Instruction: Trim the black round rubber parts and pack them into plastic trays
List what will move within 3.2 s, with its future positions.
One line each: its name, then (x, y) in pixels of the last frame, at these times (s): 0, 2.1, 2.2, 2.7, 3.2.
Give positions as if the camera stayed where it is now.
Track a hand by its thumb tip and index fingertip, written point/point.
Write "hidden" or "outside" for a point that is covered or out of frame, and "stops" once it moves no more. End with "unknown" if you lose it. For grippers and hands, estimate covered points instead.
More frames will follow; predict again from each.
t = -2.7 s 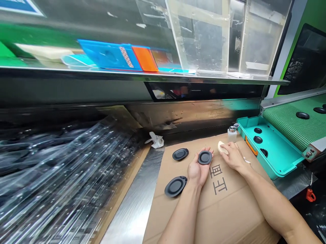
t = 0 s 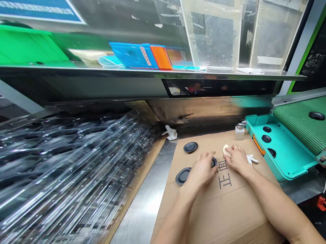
black round rubber part: (213, 163) outside hidden hidden hidden
orange air blow gun: (321, 202) outside outside outside outside
left hand: (215, 166)/(214, 153) outside outside outside outside
right hand: (225, 155)/(226, 153) outside outside outside outside

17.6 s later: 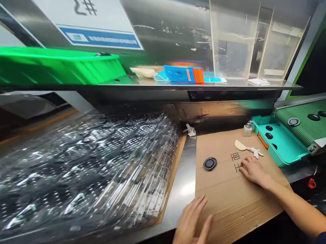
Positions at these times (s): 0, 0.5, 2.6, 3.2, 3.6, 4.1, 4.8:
black round rubber part: (314, 117) (314, 117) (266, 125) (224, 145) (225, 147) (227, 146) (229, 150)
cream half-round sponge: (240, 146) (240, 146) hidden (229, 140) (230, 142) (238, 140) (236, 144)
left hand: (205, 219)/(207, 200) (217, 186)/(214, 173) (266, 125)/(260, 126) (222, 143)/(226, 140) (224, 144)/(229, 141) (223, 143)/(227, 141) (227, 144)/(230, 142)
right hand: (241, 166)/(241, 166) (234, 157)/(235, 155) (234, 154)/(235, 151) (226, 151)/(224, 145) (228, 148)/(226, 144) (233, 148)/(233, 139) (232, 145)/(231, 141)

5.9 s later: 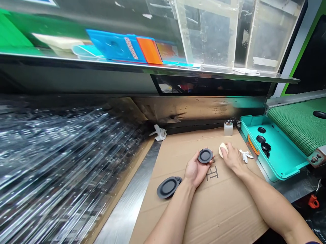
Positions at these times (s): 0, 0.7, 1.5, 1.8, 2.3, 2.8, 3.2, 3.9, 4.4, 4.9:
black round rubber part: (205, 156) (209, 156) (209, 159) (212, 161) (208, 157) (210, 157) stops
cream half-round sponge: (223, 149) (224, 157) (224, 157) (224, 157) (224, 157) (224, 157) hidden hidden hidden hidden
small white cloth: (246, 155) (228, 147) (218, 156) (217, 158) (207, 161) (209, 162) (220, 156) (215, 159) (215, 155) (216, 155)
left hand: (201, 151)/(209, 148) (207, 150)/(213, 150) (202, 152)/(213, 152) (210, 152)/(219, 154) (205, 154)/(216, 152) (208, 155)/(216, 152) stops
right hand: (222, 149)/(225, 146) (229, 149)/(229, 150) (216, 155)/(213, 152) (214, 156)/(212, 156) (209, 163)/(207, 164) (211, 162)/(210, 163) (218, 155)/(216, 155) (214, 159)/(211, 160) (215, 160)/(213, 162) (215, 161)/(214, 162)

